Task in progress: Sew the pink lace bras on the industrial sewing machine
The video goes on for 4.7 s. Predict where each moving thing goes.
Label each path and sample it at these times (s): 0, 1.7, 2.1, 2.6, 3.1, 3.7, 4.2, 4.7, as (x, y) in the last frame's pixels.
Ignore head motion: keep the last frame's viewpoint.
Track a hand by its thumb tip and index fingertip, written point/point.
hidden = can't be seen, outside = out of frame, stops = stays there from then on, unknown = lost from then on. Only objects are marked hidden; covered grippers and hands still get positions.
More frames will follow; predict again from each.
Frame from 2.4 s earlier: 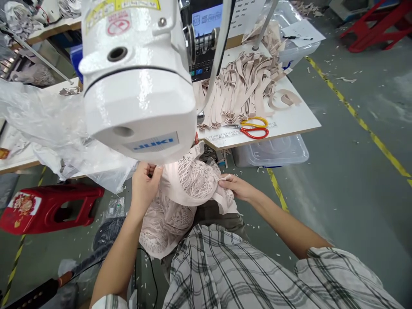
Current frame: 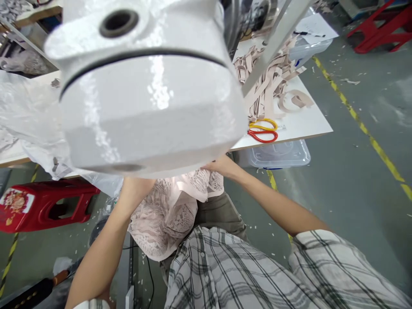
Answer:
pink lace bra: (190, 185) (190, 193) (192, 192) (196, 188) (214, 187) (204, 186) (203, 197) (203, 197)
pink lace bra: hidden hidden hidden hidden hidden (150, 222) (173, 251) (221, 242)
left hand: (164, 167)/(156, 164) (169, 171)/(165, 182) (161, 179)/(155, 172) (193, 201)/(177, 185) (178, 190)/(180, 174) (166, 230)/(162, 233) (165, 247)/(167, 247) (193, 215)/(193, 215)
right hand: (199, 167)/(193, 151) (184, 171)/(199, 172) (195, 171)/(207, 174) (212, 175)/(217, 181) (241, 171)/(243, 177) (204, 197)/(202, 180) (187, 294)/(199, 271) unknown

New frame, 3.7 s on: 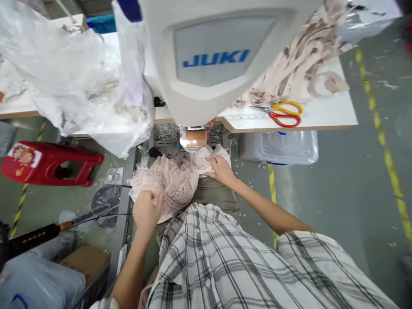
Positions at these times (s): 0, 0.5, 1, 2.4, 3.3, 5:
pink lace bra: (151, 185) (173, 204) (219, 203) (198, 153) (210, 156) (205, 155)
left hand: (166, 193)/(161, 196) (167, 199)/(168, 201) (196, 177)/(195, 180) (178, 134)/(165, 142) (171, 134)/(170, 133) (187, 138)/(176, 145)
right hand: (204, 173)/(205, 157) (182, 238)/(194, 224) unknown

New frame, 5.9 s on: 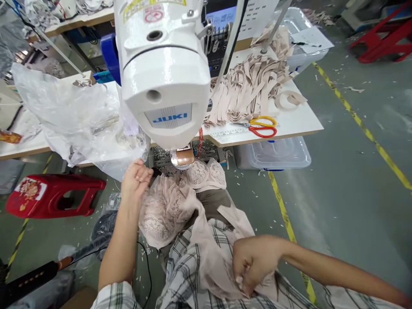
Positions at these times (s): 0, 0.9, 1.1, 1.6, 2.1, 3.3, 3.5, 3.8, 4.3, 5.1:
pink lace bra: (219, 253) (187, 174) (189, 169) (189, 167) (187, 168) (208, 198) (193, 183) (190, 171) (190, 170) (193, 169)
left hand: (151, 164)/(150, 166) (177, 161)/(167, 167) (174, 155)/(160, 161) (170, 152)/(160, 151) (168, 150)/(161, 149) (207, 192)/(200, 183) (176, 162)/(175, 166) (170, 153)/(167, 159) (171, 151)/(170, 149) (202, 193)/(180, 174)
right hand: (244, 281)/(246, 277) (193, 162)/(187, 161) (191, 153)/(193, 152) (190, 148)/(194, 147) (193, 148)/(193, 141) (195, 187)/(195, 194) (188, 162)/(205, 169) (183, 152)/(201, 156) (184, 152)/(197, 155) (204, 156)/(213, 165)

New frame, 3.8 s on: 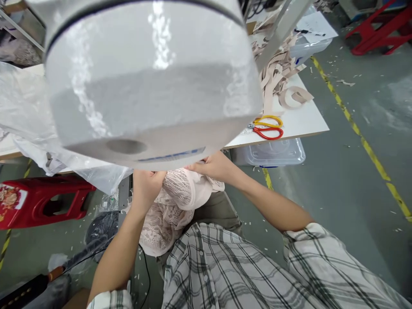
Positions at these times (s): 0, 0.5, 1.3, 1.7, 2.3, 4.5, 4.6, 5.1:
pink lace bra: (190, 189) (190, 187) (192, 181) (198, 185) (204, 180) hidden hidden hidden
pink lace bra: hidden hidden hidden hidden (144, 217) (190, 190) (187, 188) (194, 185)
left hand: (166, 166)/(163, 174) (166, 163)/(165, 162) (203, 205)/(178, 185) (174, 189)/(176, 176) (159, 226)/(152, 231) (166, 169)/(158, 182) (165, 169)/(156, 182) (165, 168)/(150, 183)
right hand: (181, 167)/(203, 169) (183, 166)/(197, 167) (205, 168)/(215, 177) (224, 170)/(222, 175) (198, 189)/(198, 176) (190, 166)/(188, 161) (195, 177)/(186, 163) (213, 193)/(208, 193)

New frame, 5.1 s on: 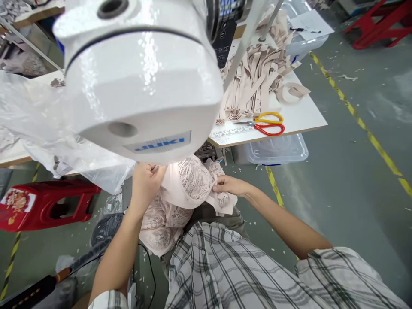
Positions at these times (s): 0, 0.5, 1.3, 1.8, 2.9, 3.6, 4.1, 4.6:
pink lace bra: (193, 182) (210, 186) (187, 179) (184, 175) (196, 171) (205, 205) (185, 182) (192, 177)
left hand: (165, 166)/(151, 180) (189, 196)/(188, 183) (174, 167)/(162, 178) (166, 160)/(158, 163) (164, 158)/(164, 158) (189, 187)/(183, 191) unknown
right hand: (212, 190)/(208, 191) (235, 198)/(228, 200) (188, 168)/(199, 172) (185, 161)/(192, 160) (215, 157)/(210, 158) (191, 185)/(208, 191) (180, 163)/(195, 166) (185, 161)/(198, 165)

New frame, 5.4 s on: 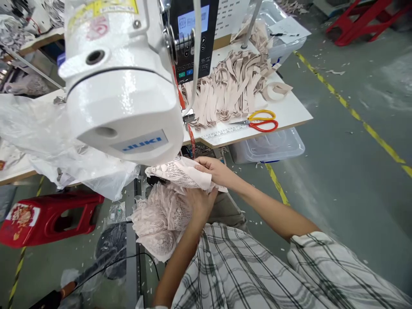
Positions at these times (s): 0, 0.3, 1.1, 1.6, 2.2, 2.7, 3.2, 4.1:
pink lace bra: (183, 173) (212, 164) (204, 180) (203, 182) (203, 182) hidden hidden hidden
pink lace bra: hidden hidden (152, 223) (193, 245) (200, 217) (185, 186) (182, 187) (202, 184)
left hand: (214, 187)/(198, 175) (181, 183)/(182, 172) (160, 238)/(154, 250) (168, 212)/(171, 212) (194, 194)/(187, 204) (164, 168)/(158, 179) (160, 169)/(151, 182) (183, 197)/(184, 185)
right hand: (192, 166)/(193, 172) (239, 155)/(252, 165) (198, 189)/(198, 175) (194, 278)/(191, 263) (195, 194)/(197, 193) (175, 163)/(187, 166) (191, 186)/(179, 170) (221, 193)/(221, 201)

